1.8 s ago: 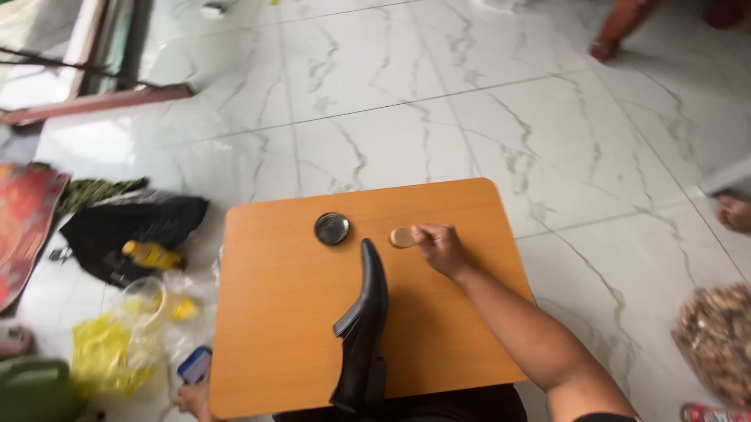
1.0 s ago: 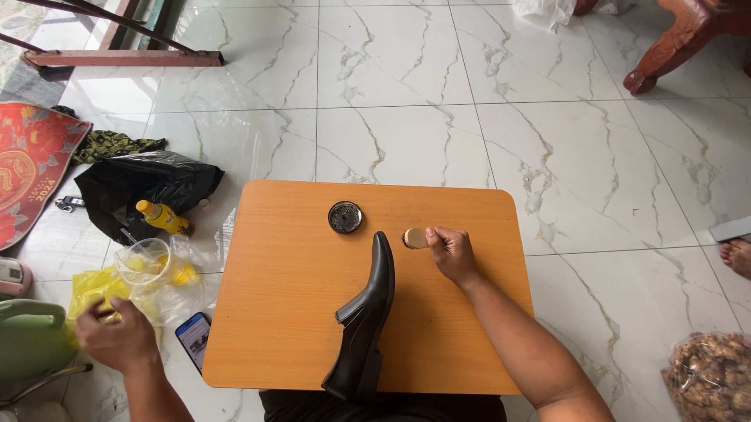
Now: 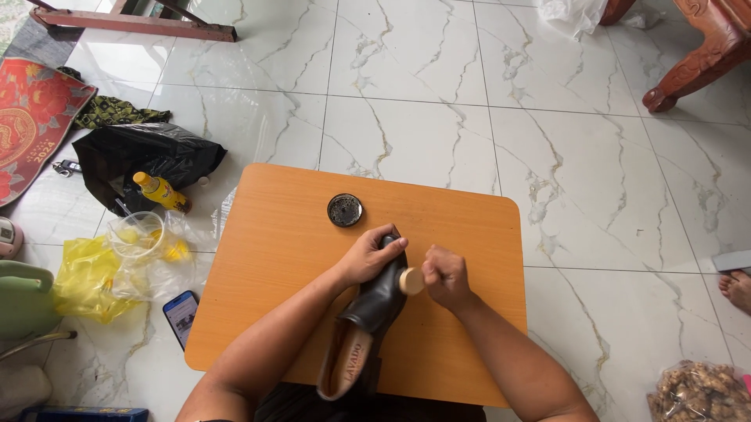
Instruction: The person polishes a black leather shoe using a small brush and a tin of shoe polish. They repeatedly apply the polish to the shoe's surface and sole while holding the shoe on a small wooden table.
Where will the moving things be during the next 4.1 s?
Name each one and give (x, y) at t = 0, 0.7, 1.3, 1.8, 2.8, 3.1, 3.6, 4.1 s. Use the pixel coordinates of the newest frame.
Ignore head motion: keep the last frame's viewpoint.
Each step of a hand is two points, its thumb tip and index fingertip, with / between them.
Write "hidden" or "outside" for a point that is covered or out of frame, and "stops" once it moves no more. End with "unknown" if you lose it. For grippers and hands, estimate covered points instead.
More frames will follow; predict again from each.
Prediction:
small wooden shoe brush: (413, 280) (406, 247) (399, 286) (407, 274) (409, 313) (408, 311) (414, 268) (403, 285)
left hand: (406, 243)/(398, 251) (390, 234)/(398, 241) (391, 235)/(399, 247) (396, 241)/(403, 251) (415, 252)/(415, 248) (421, 254)/(420, 250) (410, 245)/(413, 247) (400, 242)/(403, 245)
right hand: (422, 262)/(432, 281) (420, 236)/(426, 260) (408, 264)/(420, 280) (415, 268)/(434, 291) (421, 294)/(417, 311) (422, 294)/(417, 307) (422, 261)/(425, 277) (410, 270)/(429, 291)

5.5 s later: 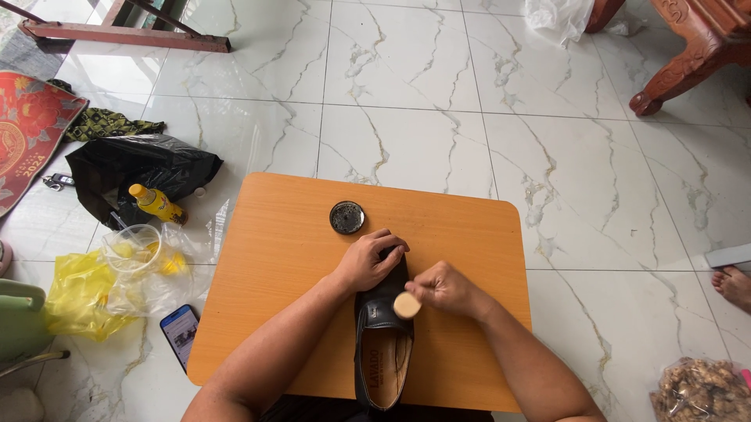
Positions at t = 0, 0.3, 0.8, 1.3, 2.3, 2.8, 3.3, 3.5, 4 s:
small wooden shoe brush: (408, 304) (408, 307) (412, 285) (410, 322) (403, 313) (407, 313) (412, 277) (409, 316) (414, 277)
right hand: (414, 284)/(429, 298) (411, 289)/(429, 301) (414, 277)/(437, 299) (408, 298)/(431, 314) (408, 293)/(424, 307) (407, 295)/(425, 310) (416, 271)/(433, 292) (407, 298)/(429, 313) (418, 272)/(437, 293)

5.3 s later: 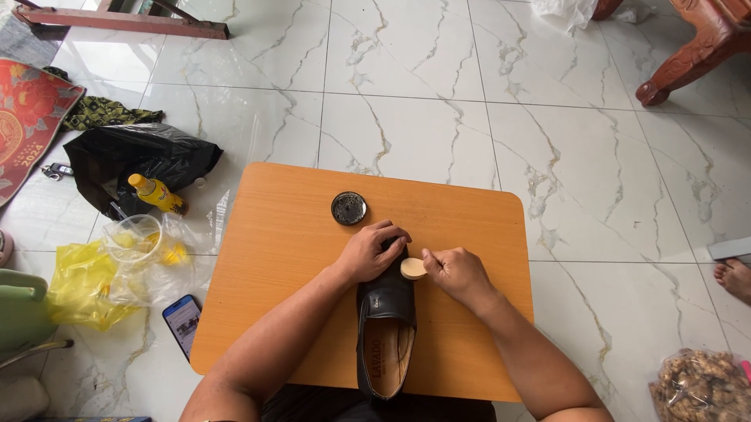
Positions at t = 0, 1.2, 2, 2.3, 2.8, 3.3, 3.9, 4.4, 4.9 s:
black leather shoe: (386, 309) (393, 312) (390, 316) (395, 318) (400, 314) (399, 303) (388, 317) (298, 351) (298, 351)
small wooden shoe brush: (414, 267) (410, 277) (411, 307) (407, 304) (413, 289) (419, 268) (421, 300) (426, 307) (429, 249)
left hand: (404, 239)/(407, 241) (407, 239)/(411, 242) (406, 241)/(410, 242) (412, 245)/(415, 247) (413, 249)/(417, 243) (417, 242)/(418, 242) (415, 251)/(415, 246) (389, 258)/(386, 255) unknown
right hand: (420, 264)/(437, 285) (416, 276)/(433, 294) (415, 285)/(433, 299) (414, 287)/(431, 297) (420, 275)/(443, 291) (426, 263)/(445, 281) (430, 286)/(446, 297) (420, 283)/(431, 291) (436, 239)/(437, 252)

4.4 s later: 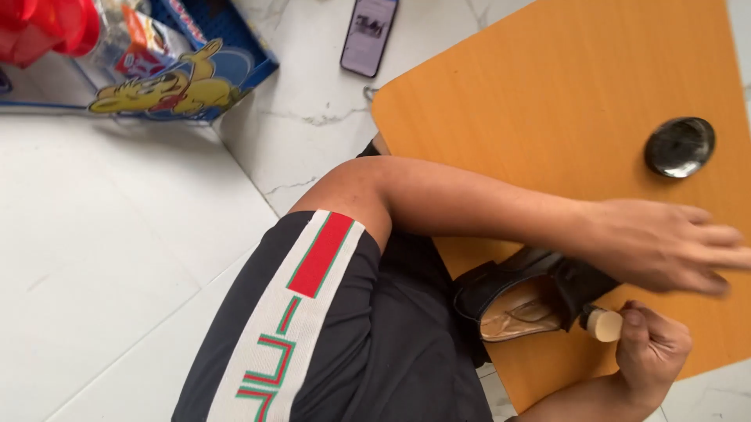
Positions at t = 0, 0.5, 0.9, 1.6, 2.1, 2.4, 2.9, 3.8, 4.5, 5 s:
small wooden shoe brush: (606, 325) (676, 289) (671, 276) (665, 259) (668, 255) (668, 254) (673, 253) (670, 254) (674, 258) (625, 280)
right hand: (639, 310)/(630, 322) (707, 297)/(679, 301) (702, 281)/(670, 283) (695, 264)/(664, 263) (697, 257)/(659, 254) (699, 257)/(659, 255) (702, 256)/(662, 252) (701, 258)/(661, 257) (705, 262)/(666, 263) (663, 272)/(645, 297)

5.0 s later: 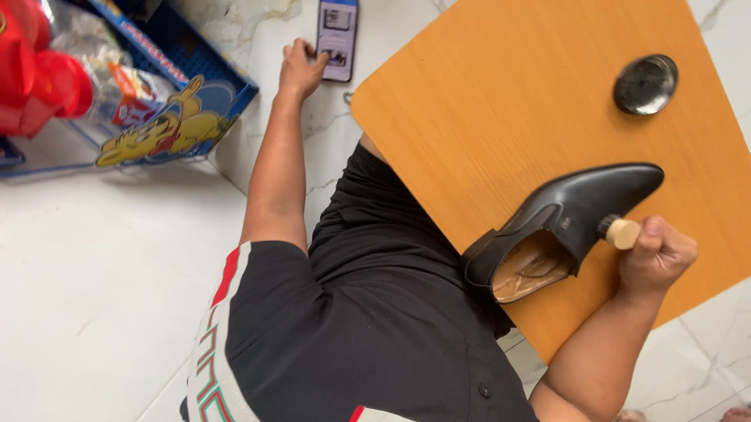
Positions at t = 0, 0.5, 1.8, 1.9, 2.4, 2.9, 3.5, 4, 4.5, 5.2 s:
black leather shoe: (557, 225) (557, 225) (557, 225) (559, 235) (553, 245) (556, 240) (549, 240) (542, 235) (537, 225) (537, 224)
small wooden shoe brush: (623, 233) (653, 213) (678, 250) (680, 257) (703, 263) (677, 249) (645, 256) (657, 250) (600, 266) (651, 284)
left hand: (325, 57)/(312, 55) (334, 55)/(322, 53) (715, 197)/(700, 167) (740, 227)/(691, 198) outside/(730, 243) outside/(741, 234) (749, 237)/(737, 232) (720, 239)/(704, 228) (703, 206)/(737, 190) (715, 198)/(733, 190)
right hand: (660, 221)/(644, 248) (683, 215)/(663, 240) (716, 250)/(680, 282) (724, 256)/(687, 287) outside/(706, 286) (737, 256)/(692, 271) (692, 258)/(663, 278) (671, 262)/(645, 269) (638, 269)/(628, 266) (683, 296)/(655, 296)

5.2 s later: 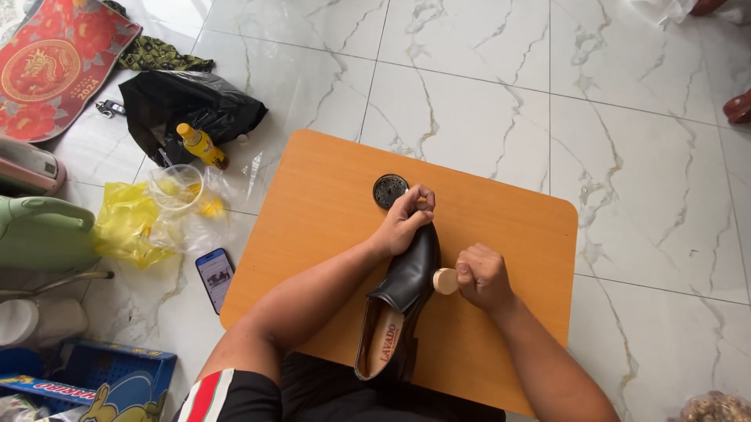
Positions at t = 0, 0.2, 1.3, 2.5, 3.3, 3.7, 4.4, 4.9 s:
black leather shoe: (401, 293) (393, 293) (417, 288) (424, 288) (430, 288) (445, 291) (439, 332) (442, 331)
small wooden shoe brush: (446, 280) (420, 318) (457, 253) (464, 248) (467, 234) (467, 221) (475, 253) (463, 298)
left hand: (431, 215)/(431, 206) (429, 213)/(429, 206) (433, 209)/(441, 228) (435, 206)/(444, 216) (439, 207)/(445, 219) (446, 211)/(456, 222) (447, 284)/(445, 260) (447, 270)/(443, 259)
right hand: (456, 274)/(461, 282) (436, 293)/(445, 297) (477, 239)/(474, 260) (486, 235)/(482, 258) (487, 226)/(487, 250) (487, 217)/(484, 238) (486, 243)/(482, 264) (471, 282)/(483, 305)

